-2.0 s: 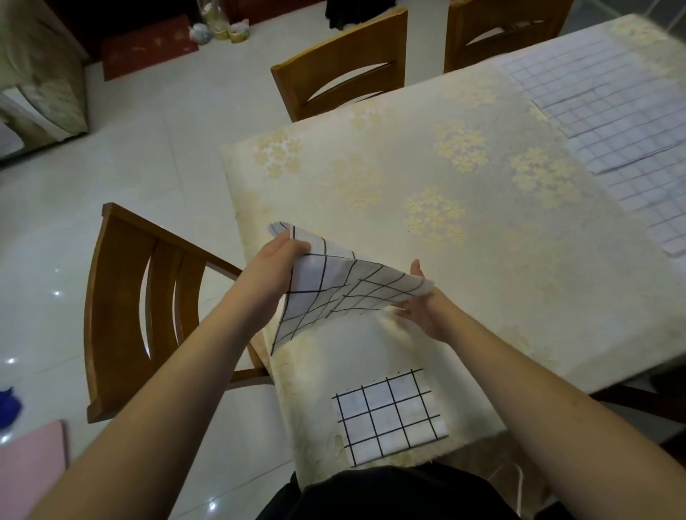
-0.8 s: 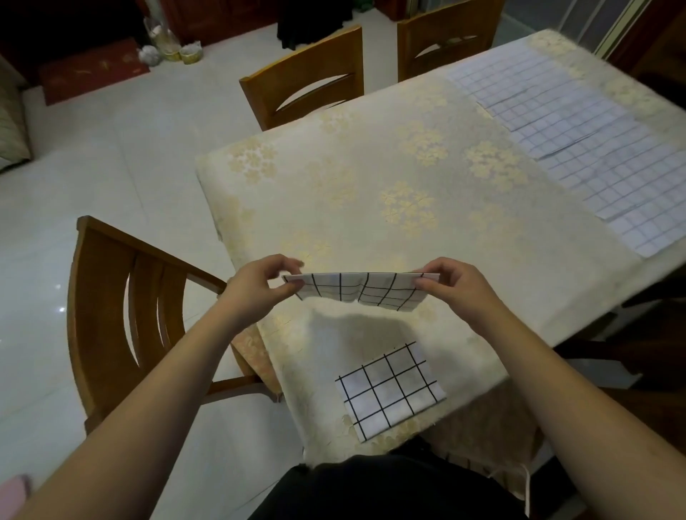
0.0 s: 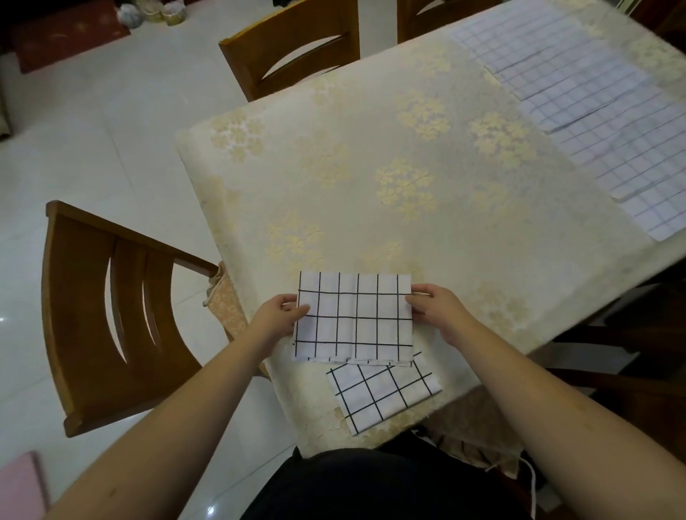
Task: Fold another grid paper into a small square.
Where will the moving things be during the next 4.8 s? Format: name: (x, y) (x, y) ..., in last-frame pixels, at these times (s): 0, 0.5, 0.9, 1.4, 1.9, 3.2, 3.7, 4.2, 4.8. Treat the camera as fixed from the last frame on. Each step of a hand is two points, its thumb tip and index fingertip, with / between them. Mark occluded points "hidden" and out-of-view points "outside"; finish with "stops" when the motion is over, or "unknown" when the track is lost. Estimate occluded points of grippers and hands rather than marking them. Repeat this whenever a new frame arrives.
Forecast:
white grid paper: (354, 316) (334, 322) (320, 322) (317, 324) (317, 315) (387, 384) (384, 383) (376, 380) (376, 380)
left hand: (308, 303)/(298, 299) (299, 323)/(296, 317) (287, 303)/(301, 319) (300, 318)/(306, 315) (280, 304)/(293, 300) (342, 391)/(338, 394) (337, 388)/(330, 389) (384, 407)/(373, 367) (379, 410)/(352, 359)
right hand: (407, 299)/(405, 291) (394, 266)/(366, 294) (335, 292)/(314, 312) (341, 301)/(354, 274) (349, 304)/(359, 304) (426, 357)/(425, 352) (422, 348)/(421, 342) (391, 381)/(387, 348) (389, 379)/(390, 336)

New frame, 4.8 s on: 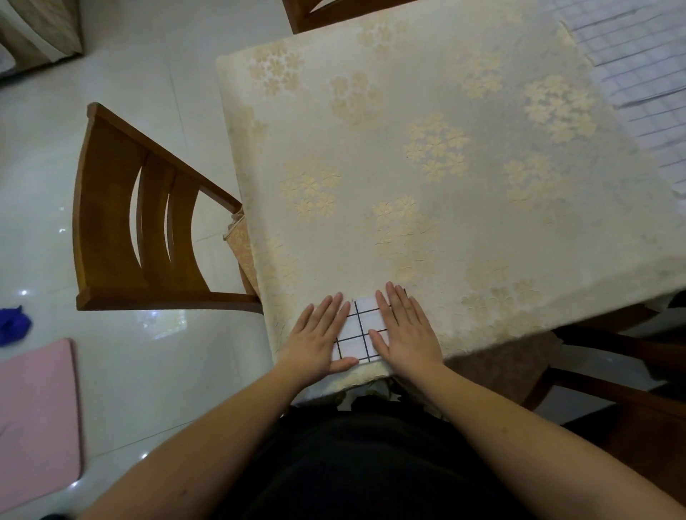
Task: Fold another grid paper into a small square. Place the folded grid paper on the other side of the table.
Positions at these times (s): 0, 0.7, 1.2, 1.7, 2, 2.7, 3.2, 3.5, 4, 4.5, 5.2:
left hand: (357, 355)/(342, 305) (354, 365)/(333, 295) (316, 329)/(308, 302) (179, 389)/(168, 363) (49, 442)/(40, 406) outside outside outside outside outside outside
right hand: (373, 329)/(383, 291) (360, 353)/(381, 289) (372, 305)/(376, 276) (214, 376)/(224, 332) (76, 416)/(96, 370) outside outside outside outside outside outside

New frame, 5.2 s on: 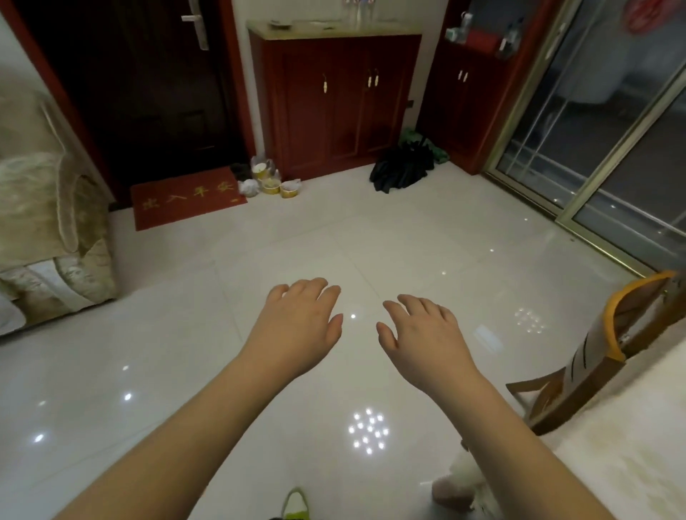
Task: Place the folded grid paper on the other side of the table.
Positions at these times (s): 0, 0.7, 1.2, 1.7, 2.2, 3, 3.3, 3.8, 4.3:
left hand: (342, 313)/(335, 287) (450, 216)/(450, 204) (533, 203)/(534, 197) (554, 178)/(555, 174) (590, 175)/(595, 172) (678, 193)/(684, 193) (683, 182)/outside outside outside
right hand: (382, 323)/(388, 305) (486, 237)/(491, 234) (562, 219)/(569, 223) (571, 182)/(579, 188) (606, 178)/(616, 184) outside outside outside outside

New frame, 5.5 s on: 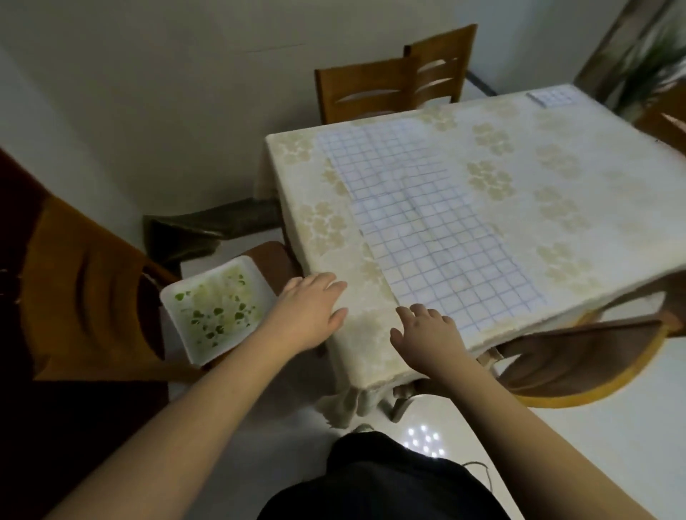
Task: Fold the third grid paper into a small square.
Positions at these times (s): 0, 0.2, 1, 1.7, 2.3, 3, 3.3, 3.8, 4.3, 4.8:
white grid paper: (448, 257) (448, 257) (448, 257) (448, 257) (448, 257) (414, 275) (424, 273) (446, 279) (435, 321) (421, 328)
left hand: (348, 304)/(347, 275) (374, 291)/(376, 265) (396, 276)/(405, 254) (371, 297)/(383, 278) (332, 224)/(330, 209) (343, 208)/(341, 209) (366, 209)/(366, 207) (403, 267)/(403, 264) (420, 268)/(430, 265) (412, 270)/(405, 264)
right hand: (394, 326)/(401, 310) (411, 316)/(419, 303) (410, 303)/(423, 286) (375, 296)/(392, 282) (378, 275)/(392, 264) (377, 272)/(396, 267) (383, 259)/(397, 263) (454, 223)/(449, 247) (476, 319)/(466, 324) (463, 335)/(470, 352)

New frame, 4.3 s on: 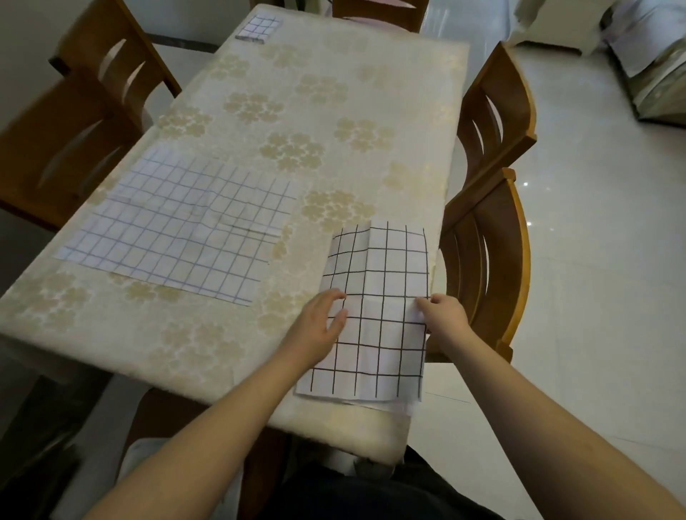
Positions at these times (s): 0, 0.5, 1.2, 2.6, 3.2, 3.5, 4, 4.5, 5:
white grid paper: (373, 311) (363, 324) (363, 327) (343, 330) (344, 351) (341, 344) (350, 343) (347, 341) (366, 349)
left hand: (345, 310)/(344, 294) (323, 299)/(310, 298) (321, 300)/(314, 302) (267, 337)/(278, 332) (268, 325)/(285, 321) (285, 318)/(288, 312) (299, 328)/(288, 322) (298, 331)/(294, 324) (352, 355)/(351, 349)
right hand: (418, 299)/(415, 310) (413, 313)/(427, 317) (415, 321)/(422, 323) (398, 326)/(382, 327) (403, 316)/(378, 319) (385, 308)/(375, 308) (393, 319)/(404, 304) (395, 330)/(388, 336) (410, 329)/(394, 334)

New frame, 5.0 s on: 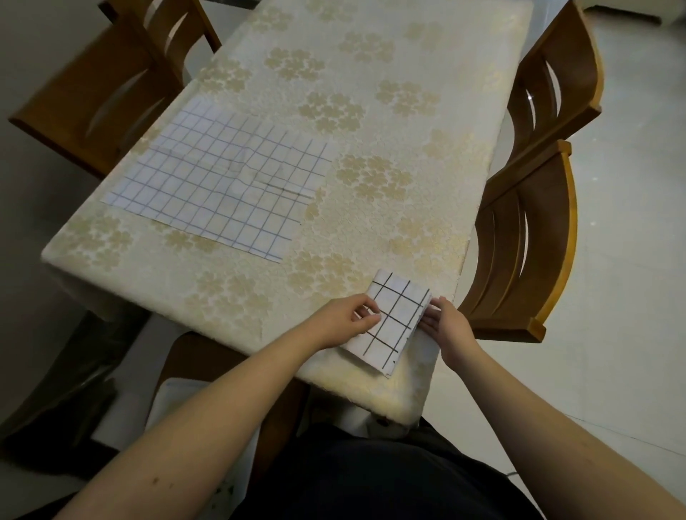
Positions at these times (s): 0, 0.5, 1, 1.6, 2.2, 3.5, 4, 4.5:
white grid paper: (388, 319) (388, 321) (387, 322) (389, 295) (436, 367) outside outside outside
left hand: (380, 317)/(379, 312) (357, 319)/(346, 307) (359, 324)/(356, 322) (357, 320)/(358, 317) (389, 398)/(388, 385) outside outside outside
right hand: (438, 300)/(421, 303) (414, 282)/(410, 270) (396, 293)/(403, 288) (414, 270)/(410, 272) (472, 333)/(465, 336) outside outside outside

